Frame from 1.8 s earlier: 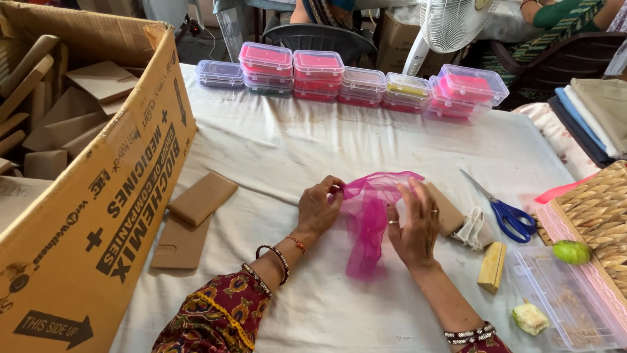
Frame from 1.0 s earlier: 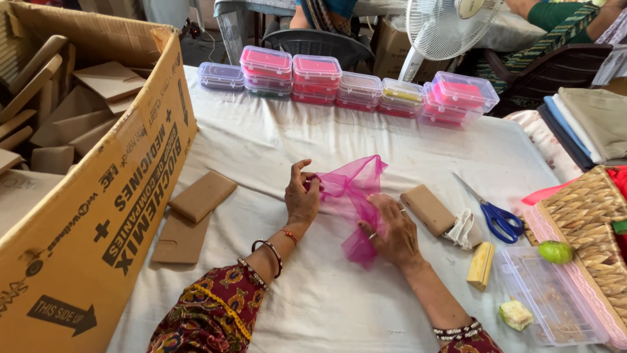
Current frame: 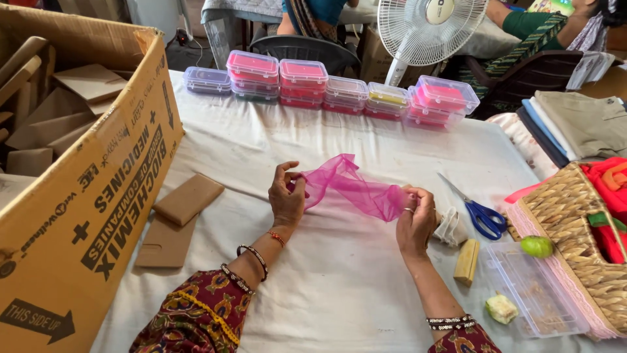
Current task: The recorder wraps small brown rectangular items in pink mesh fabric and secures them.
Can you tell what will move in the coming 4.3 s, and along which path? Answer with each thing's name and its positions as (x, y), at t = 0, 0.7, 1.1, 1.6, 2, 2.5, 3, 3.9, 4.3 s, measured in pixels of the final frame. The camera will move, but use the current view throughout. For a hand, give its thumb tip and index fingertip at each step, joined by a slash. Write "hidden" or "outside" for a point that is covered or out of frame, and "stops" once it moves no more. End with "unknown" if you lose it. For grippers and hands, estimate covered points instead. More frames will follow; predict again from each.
pink mesh fabric: (351, 189) (346, 190) (344, 186) (327, 239) (334, 245) (355, 254) (320, 221) (325, 250) (320, 255)
left hand: (302, 178)/(298, 164) (337, 209)/(329, 185) (316, 203)/(326, 195) (296, 235)/(307, 217) (322, 225)/(315, 211) (323, 213)/(324, 206) (280, 178)/(266, 156) (294, 264)/(291, 254) (308, 222)/(311, 200)
right hand: (409, 198)/(409, 190) (370, 218)/(370, 209) (383, 204)/(383, 202) (356, 219)/(358, 204) (359, 225)/(360, 211) (402, 253)/(399, 232) (387, 216)/(386, 210) (395, 208)/(369, 219) (356, 229)/(359, 218)

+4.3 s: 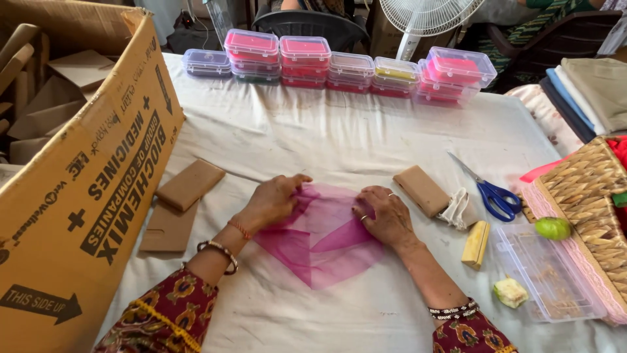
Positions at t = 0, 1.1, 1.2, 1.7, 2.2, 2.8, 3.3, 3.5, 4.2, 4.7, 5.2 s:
pink mesh fabric: (318, 235) (332, 208) (328, 207) (328, 207) (319, 189) (313, 187) (322, 221) (321, 220) (312, 191) (303, 202) (317, 206)
left hand: (306, 201)/(308, 179) (279, 165)/(275, 146) (283, 164)/(272, 142) (301, 196)/(302, 176) (268, 167)/(274, 155) (324, 230)/(322, 214) (317, 224)/(320, 216) (298, 182)/(291, 163) (301, 196)/(292, 191) (266, 246)/(265, 241) (346, 168)/(342, 163)
right hand: (355, 208)/(359, 198) (388, 177)/(393, 175) (382, 177)/(391, 169) (356, 202)/(361, 194) (348, 206)/(350, 192) (364, 193)/(366, 188) (344, 208)/(349, 206) (356, 197)/(359, 197) (351, 198)/(360, 175) (362, 190)/(367, 184) (396, 177)/(388, 178)

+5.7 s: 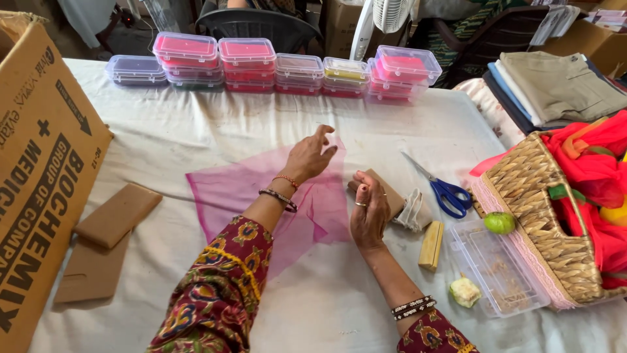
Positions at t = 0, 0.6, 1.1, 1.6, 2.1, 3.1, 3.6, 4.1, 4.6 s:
pink mesh fabric: (289, 211) (272, 210) (261, 201) (264, 200) (270, 202) (270, 215) (275, 213) (268, 213) (278, 211)
small brown rectangular block: (382, 195) (382, 195) (382, 195) (382, 195) (382, 195) (382, 195) (373, 188) (315, 190) (391, 172)
left hand: (333, 150)/(328, 136) (221, 193)/(206, 169) (189, 160)/(181, 139) (228, 260)/(228, 250) (228, 263)/(226, 256) (236, 254)/(236, 214) (267, 238)/(263, 202) (269, 237)/(260, 194) (268, 237)/(262, 201)
right hand: (364, 185)/(356, 176) (321, 209)/(321, 196) (319, 210)/(322, 197) (323, 236)/(321, 210) (355, 228)/(353, 225) (311, 219)/(313, 193) (361, 204)/(382, 173) (309, 213)/(331, 170) (376, 182)/(407, 161)

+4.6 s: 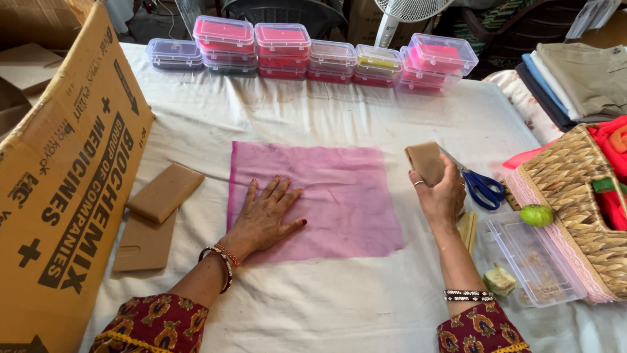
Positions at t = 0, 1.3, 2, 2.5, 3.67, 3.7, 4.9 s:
pink mesh fabric: (313, 201) (269, 198) (273, 183) (290, 196) (296, 196) (295, 197) (309, 200)
small brown rectangular block: (427, 166) (413, 179) (416, 184) (416, 184) (416, 184) (416, 184) (331, 194)
left hand: (304, 225)/(298, 191) (297, 223)/(291, 188) (292, 233)/(293, 196) (303, 229)/(301, 193) (331, 202)/(326, 176) (331, 203)/(326, 176) (309, 168)/(317, 156)
right hand: (410, 175)/(443, 155) (399, 188)/(422, 168) (220, 274)/(211, 225) (292, 210)/(297, 181) (354, 195)/(351, 187) (357, 194)/(354, 187) (333, 213)/(343, 172)

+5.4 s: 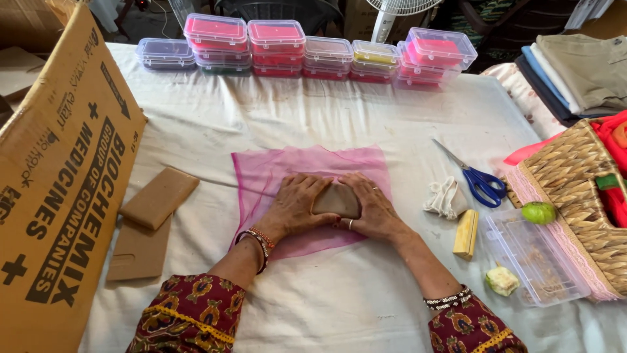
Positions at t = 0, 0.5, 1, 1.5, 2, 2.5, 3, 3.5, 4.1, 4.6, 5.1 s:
pink mesh fabric: (310, 196) (306, 200) (301, 199) (298, 202) (294, 200) (303, 197) (310, 199) (317, 204) (322, 196) stops
small brown rectangular block: (331, 199) (326, 197) (320, 187) (322, 191) (322, 191) (322, 191) (322, 191) (322, 191) (322, 191) (337, 213) (333, 212)
left hand: (335, 221)/(327, 177) (331, 222)/(324, 177) (328, 211)/(317, 168) (362, 250)/(356, 224) (344, 195)/(343, 197) (340, 248)/(343, 211) (276, 259)/(272, 248) (253, 262)/(246, 258) (248, 187)/(242, 186) (327, 210)/(331, 198) (327, 200)/(335, 176)
right hand: (337, 223)/(340, 178) (353, 218)/(354, 179) (363, 207)/(364, 179) (383, 190)/(384, 175) (368, 188)/(372, 160) (374, 188)/(374, 183) (384, 216)/(377, 203) (400, 240)/(391, 231) (387, 196)/(388, 192) (393, 199)/(398, 197) (345, 218)/(339, 192)

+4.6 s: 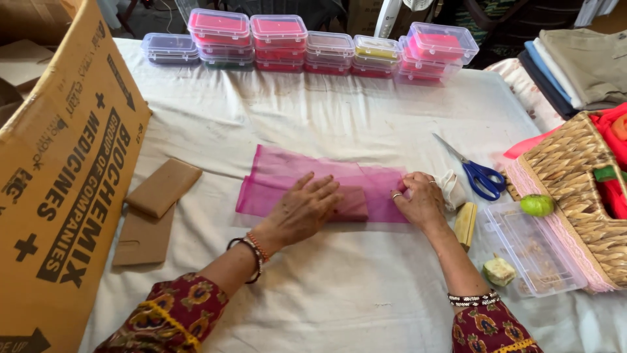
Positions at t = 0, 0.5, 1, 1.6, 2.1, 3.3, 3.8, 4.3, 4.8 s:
left hand: (328, 201)/(333, 189) (329, 192)/(337, 169) (330, 166)/(328, 162) (334, 204)/(334, 197) (325, 209)/(328, 205) (333, 221)/(334, 192) (332, 221)/(330, 203) (332, 217)/(317, 194) (330, 210)/(314, 198)
right hand: (394, 192)/(399, 191) (346, 209)/(341, 183) (346, 208)/(340, 188) (348, 211)/(344, 189) (338, 224)/(337, 196) (361, 207)/(356, 188) (379, 194)/(373, 190) (379, 206)/(377, 199) (347, 220)/(342, 195)

